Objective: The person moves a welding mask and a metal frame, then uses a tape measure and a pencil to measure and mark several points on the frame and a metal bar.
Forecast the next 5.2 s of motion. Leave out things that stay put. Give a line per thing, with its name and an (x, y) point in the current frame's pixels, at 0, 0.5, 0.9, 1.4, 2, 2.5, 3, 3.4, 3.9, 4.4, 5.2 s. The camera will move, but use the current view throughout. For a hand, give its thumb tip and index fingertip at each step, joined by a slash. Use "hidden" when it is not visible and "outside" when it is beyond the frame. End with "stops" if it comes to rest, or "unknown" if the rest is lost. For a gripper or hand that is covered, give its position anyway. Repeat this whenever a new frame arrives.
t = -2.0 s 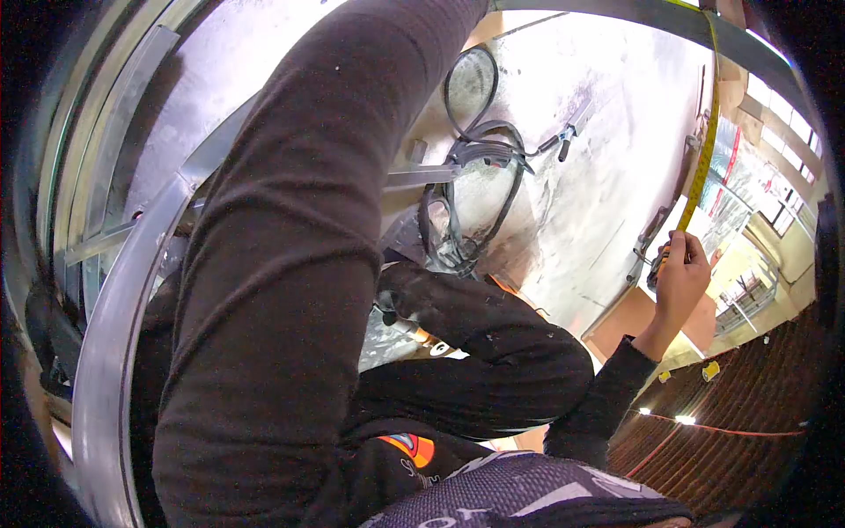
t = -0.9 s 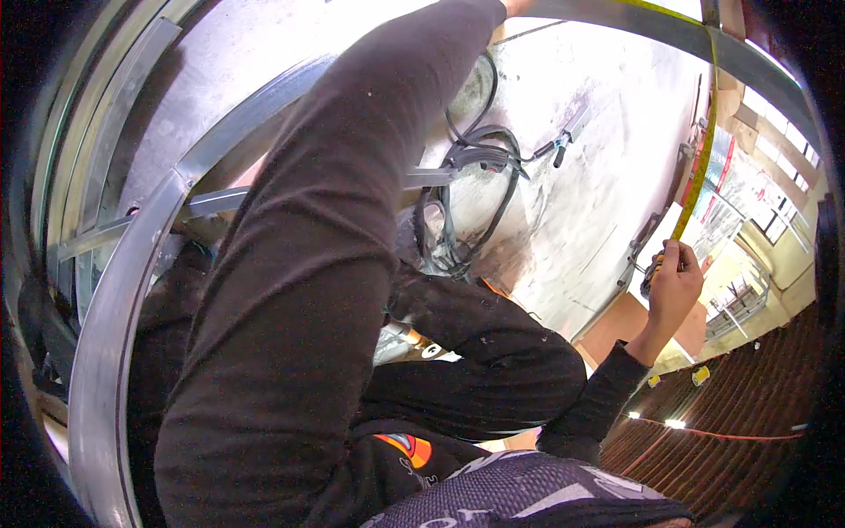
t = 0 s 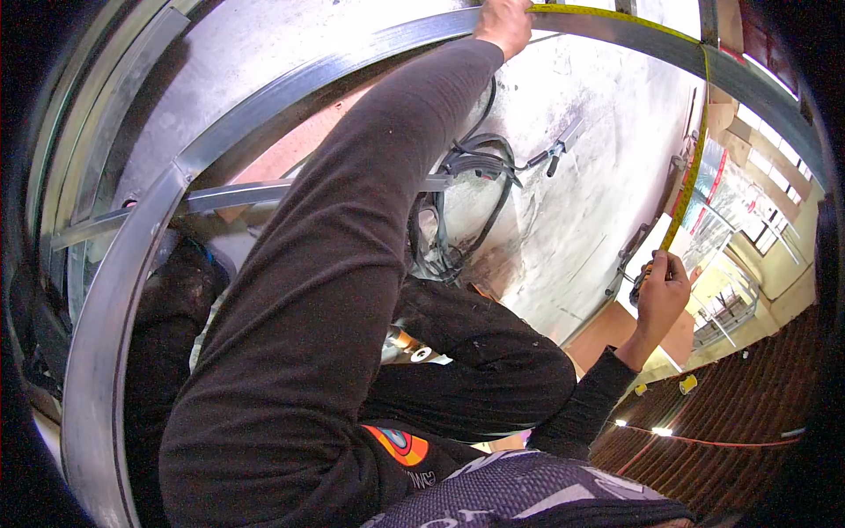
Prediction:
orange and black tape measure with yellow blade: (643, 285) (645, 285) (644, 287) (646, 284) (645, 282) (649, 290) (638, 298) (634, 321) (613, 305) (628, 207) (620, 165)
left hand: (529, 10)/(531, 11) (528, 18)/(524, 17) (528, 15)/(524, 7) (533, 7)/(531, 6) (531, 6)/(530, 7) (510, 57)/(508, 53) (448, 197)/(450, 197) (325, 105)/(334, 92) (271, 55)/(277, 36) (279, 54)/(282, 33) (281, 47)/(282, 29)
right hand: (661, 252)/(655, 255) (662, 254)/(655, 258) (661, 257)/(652, 261) (660, 255)/(653, 259) (659, 255)/(652, 257) (665, 261)/(658, 264) (642, 293)/(640, 293) (627, 314)/(633, 312) (594, 301)/(604, 297) (604, 230)/(614, 229) (601, 202)/(610, 200)

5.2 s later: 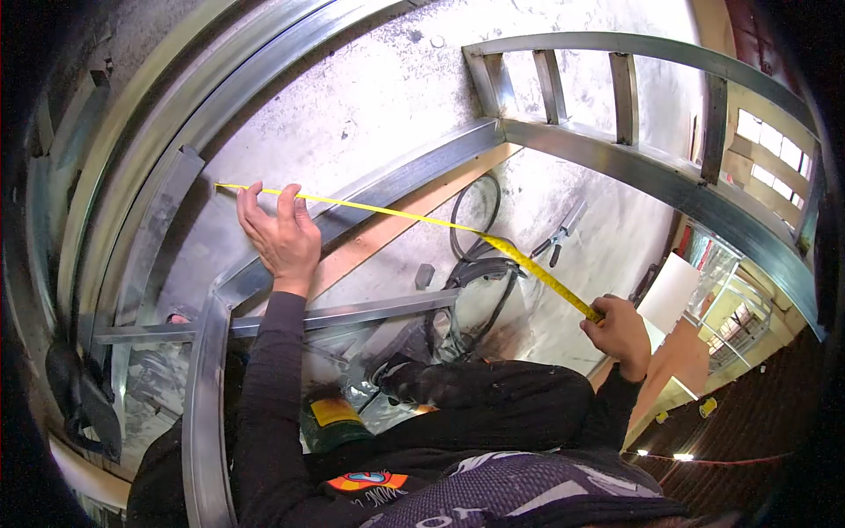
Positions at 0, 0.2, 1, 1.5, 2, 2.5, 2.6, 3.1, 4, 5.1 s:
orange and black tape measure with yellow blade: (597, 318) (589, 322) (588, 319) (591, 390) (583, 388) (525, 412) (483, 423) outside hidden hidden
left hand: (298, 201)/(296, 186) (297, 200)/(294, 186) (298, 197)/(295, 183) (302, 201)/(299, 189) (308, 254)/(309, 242) (470, 438)/(454, 397) (482, 469)/(474, 423) outside unknown
right hand: (587, 324)/(597, 318) (585, 332)/(589, 323) (582, 333)/(582, 318) (576, 394)/(585, 370) (579, 420)/(586, 404) (516, 418)/(513, 403) (478, 430)/(475, 415) outside/(307, 522) (235, 473)/(238, 480) (239, 388)/(235, 385)

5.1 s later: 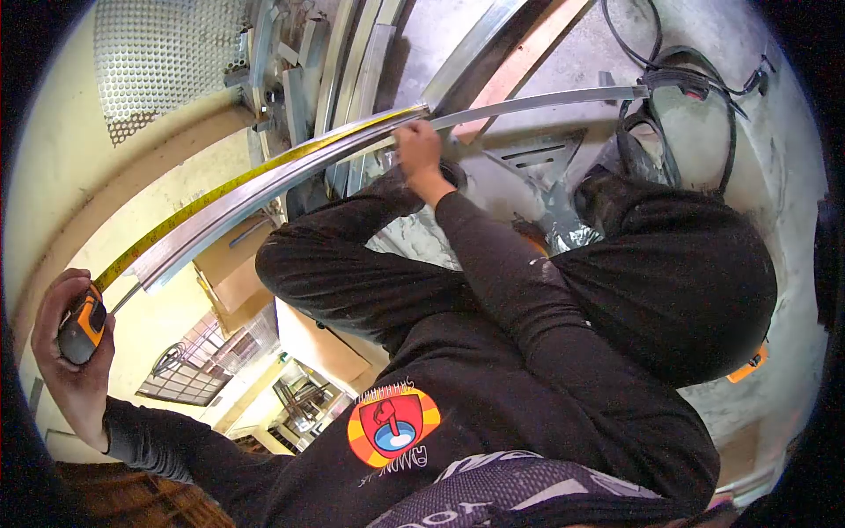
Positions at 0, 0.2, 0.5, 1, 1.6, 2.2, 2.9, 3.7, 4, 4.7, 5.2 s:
orange and black tape measure with yellow blade: (82, 327) (90, 342) (99, 353) (100, 356) (109, 381) (130, 405) (164, 353) (162, 355) (139, 384) hidden hidden
left hand: (96, 328)/(80, 284) (106, 341)/(88, 297) (115, 354)/(96, 309) (116, 346)/(97, 310) (122, 372)/(102, 332) (140, 413)/(116, 362) (170, 360)/(164, 326) (166, 370)/(159, 343) (146, 392)/(130, 368) unknown
right hand: (396, 127)/(399, 133) (434, 92)/(427, 98) (428, 68)/(418, 74) (415, 98)/(412, 98) (415, 119)/(414, 131) (437, 113)/(443, 107) (442, 136)/(450, 121) (422, 131)/(424, 129) (422, 84)/(405, 100) outside (468, 8)/outside

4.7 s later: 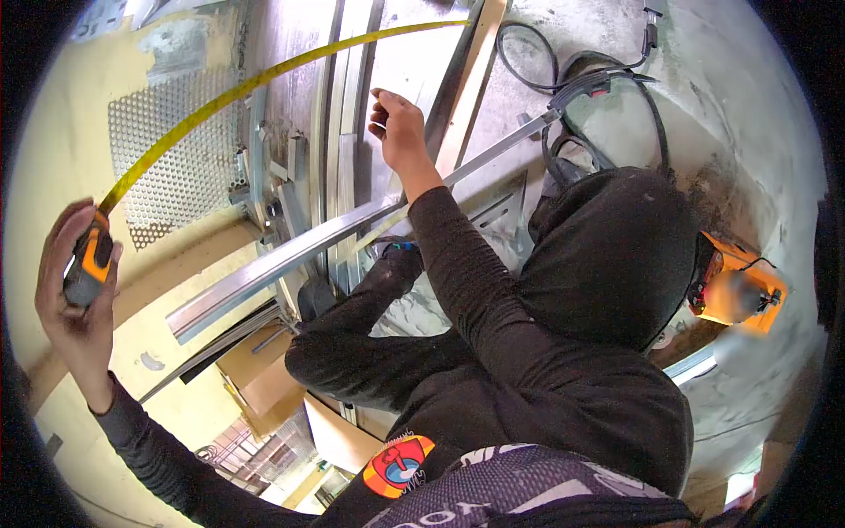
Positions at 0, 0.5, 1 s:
orange and black tape measure with yellow blade: (88, 261) (53, 126) (58, 306)
left hand: (102, 253)/(86, 210) (81, 124)/(74, 76) (76, 311)/(59, 273)
right hand: (384, 93)/(375, 94) (384, 107)/(376, 101) (403, 97)/(380, 102)

